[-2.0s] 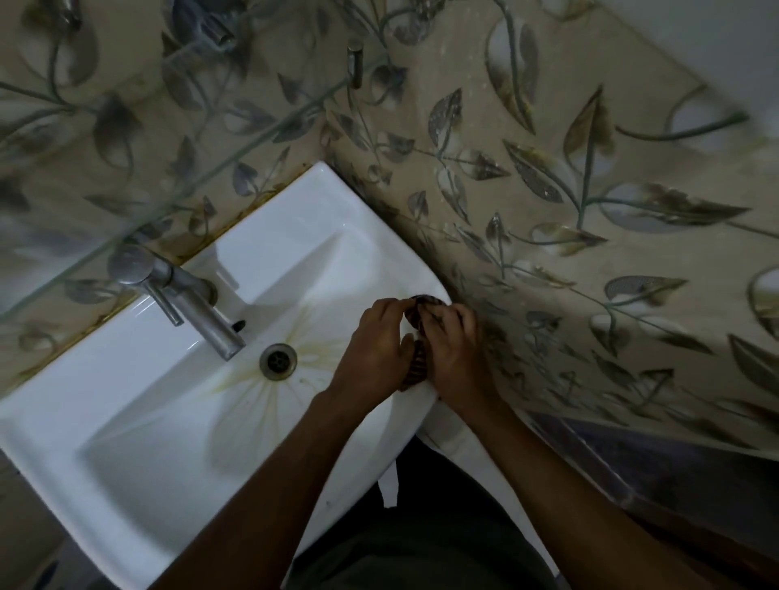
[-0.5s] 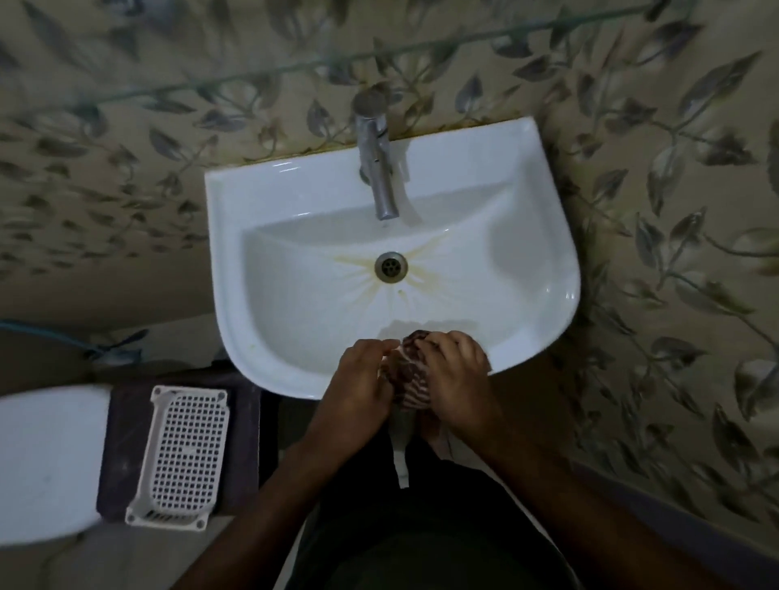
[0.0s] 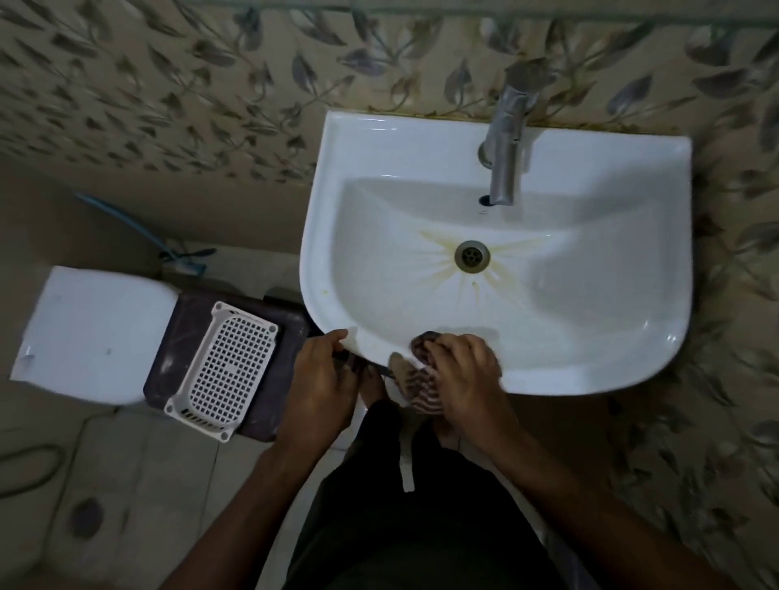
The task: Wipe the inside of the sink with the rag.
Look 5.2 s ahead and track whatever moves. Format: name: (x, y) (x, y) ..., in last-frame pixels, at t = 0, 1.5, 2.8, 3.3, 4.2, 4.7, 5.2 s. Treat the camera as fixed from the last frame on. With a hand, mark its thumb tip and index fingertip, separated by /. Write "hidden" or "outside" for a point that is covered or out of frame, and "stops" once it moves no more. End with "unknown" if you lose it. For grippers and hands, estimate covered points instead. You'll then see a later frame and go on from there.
brown striped rag: (417, 371) (316, 293) (348, 218) (355, 215) (374, 215) (430, 207) (455, 205)
left hand: (342, 368)/(343, 333) (288, 265)/(291, 234) (312, 235)/(322, 206) (334, 234)/(346, 206) (372, 229)/(381, 213) (384, 234)/(399, 209) (439, 219)/(459, 203)
right hand: (436, 373)/(433, 345) (305, 310)/(311, 276) (344, 217)/(370, 200) (352, 216)/(369, 205) (375, 221)/(380, 213) (438, 208)/(455, 197) (470, 198)/(493, 204)

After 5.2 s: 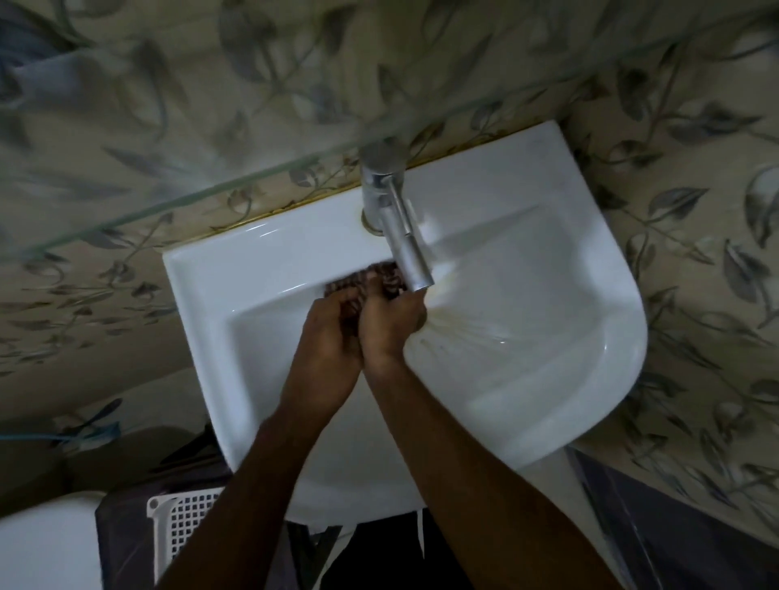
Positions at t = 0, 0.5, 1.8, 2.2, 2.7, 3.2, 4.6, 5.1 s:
brown striped rag: (363, 287) (406, 287) (413, 306) (318, 341) (314, 369) (359, 387) (419, 424) (486, 396)
left hand: (357, 326)/(371, 302) (380, 341)/(388, 317) (381, 355)/(383, 323) (345, 379)/(348, 356) (323, 401)/(331, 378) (314, 411)/(323, 384) (401, 415)/(416, 397) (472, 400)/(483, 379)
right hand: (375, 274)/(401, 266) (421, 265)/(441, 256) (422, 317)/(428, 285) (333, 371)/(320, 336) (330, 407)/(322, 385) (369, 402)/(354, 391) (433, 432)/(429, 419) (503, 395)/(498, 374)

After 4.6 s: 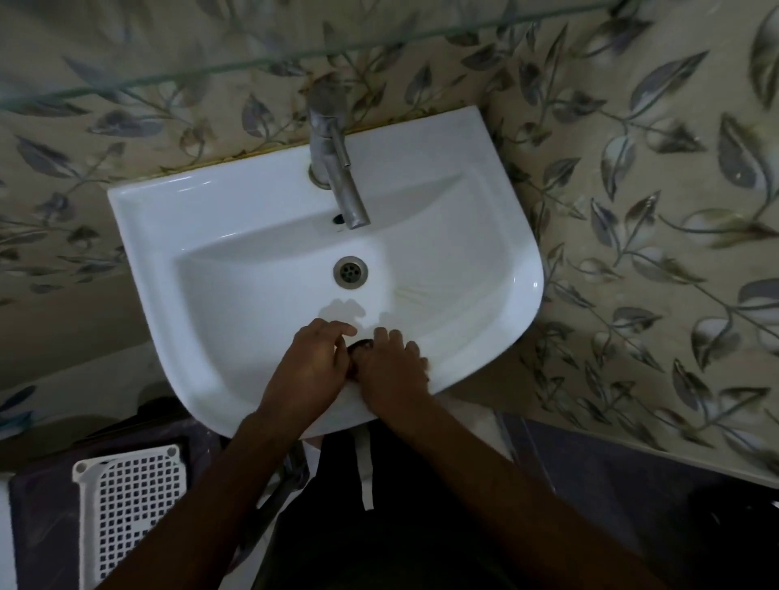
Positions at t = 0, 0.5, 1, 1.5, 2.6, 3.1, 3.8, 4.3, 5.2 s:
brown striped rag: (359, 356) (418, 334) (439, 308) (389, 307) (416, 350) (362, 396) (195, 386) (266, 436) (456, 343)
left hand: (342, 344)/(356, 329) (404, 332)/(415, 316) (415, 319)/(418, 297) (374, 316)/(372, 308) (345, 350)/(350, 345) (287, 374)/(305, 359) (163, 418)/(156, 398) (187, 405)/(195, 392) (399, 379)/(409, 372)
right hand: (371, 361)/(368, 353) (432, 332)/(429, 317) (458, 309)/(443, 295) (403, 326)/(391, 295) (428, 355)/(421, 352) (369, 412)/(344, 398) (200, 404)/(172, 381) (269, 447)/(246, 439) (466, 355)/(454, 334)

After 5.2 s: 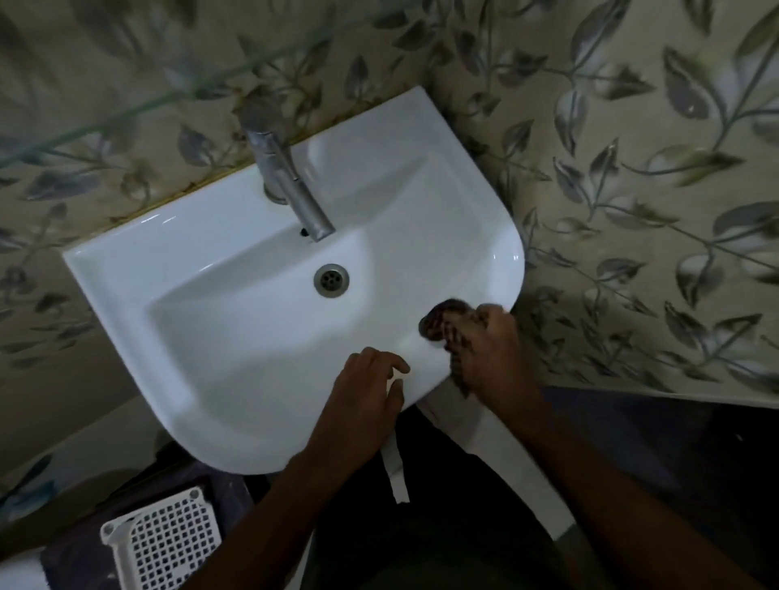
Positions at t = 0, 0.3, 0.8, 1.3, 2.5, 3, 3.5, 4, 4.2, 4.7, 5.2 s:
brown striped rag: (448, 331) (468, 318) (489, 290) (449, 217) (440, 307) (390, 319) (350, 367) (298, 386) (266, 376) (223, 392) (222, 383)
left hand: (397, 380)/(406, 371) (434, 345)/(443, 342) (464, 293)/(470, 293) (446, 300)/(451, 293) (390, 320)/(390, 306) (365, 331)/(361, 324) (322, 365)/(320, 377) (269, 387)/(276, 380) (249, 391)/(255, 377) (173, 425)/(174, 405) (200, 396)/(208, 385)
right hand: (459, 341)/(444, 322) (490, 336)/(471, 313) (509, 310)/(494, 287) (476, 234)/(462, 212) (426, 284)/(416, 269) (395, 337)/(390, 321) (353, 374)/(360, 375) (288, 396)/(288, 389) (261, 388)/(261, 374) (219, 392)/(211, 376) (210, 410)/(207, 386)

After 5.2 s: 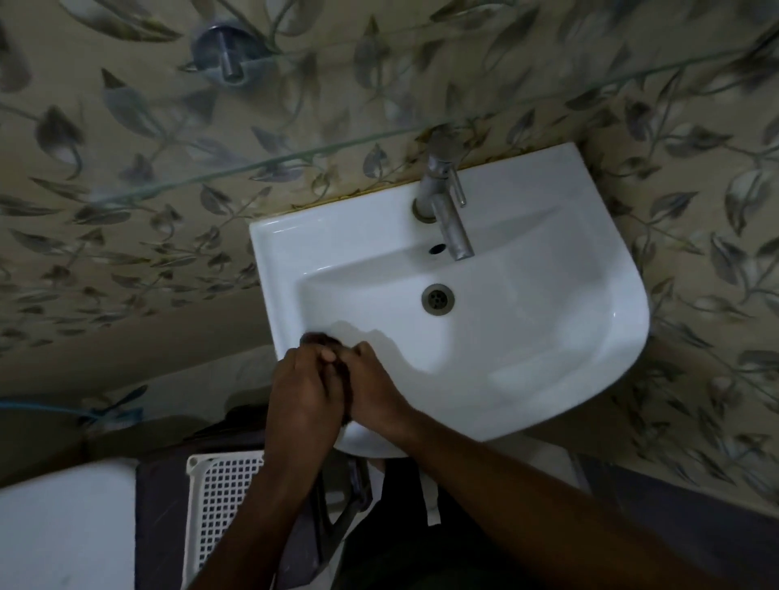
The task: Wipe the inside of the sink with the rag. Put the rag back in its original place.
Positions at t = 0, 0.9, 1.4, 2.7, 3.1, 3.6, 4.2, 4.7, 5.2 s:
brown striped rag: (333, 362) (441, 309) (505, 313) (289, 364) (276, 318) (275, 345) (255, 485) (217, 562) (231, 540)
left hand: (325, 367)/(334, 360) (409, 332)/(407, 314) (458, 322)/(458, 304) (259, 376)/(257, 355) (244, 407)/(241, 378) (238, 424)/(236, 402) (215, 542)/(206, 523) outside outside/(209, 587)
right hand: (320, 382)/(321, 362) (452, 319)/(448, 295) (512, 331)/(516, 300) (288, 385)/(274, 360) (277, 312)/(265, 290) (262, 347)/(272, 336) (276, 492)/(244, 473) (208, 570)/(217, 553) (222, 544)/(223, 521)

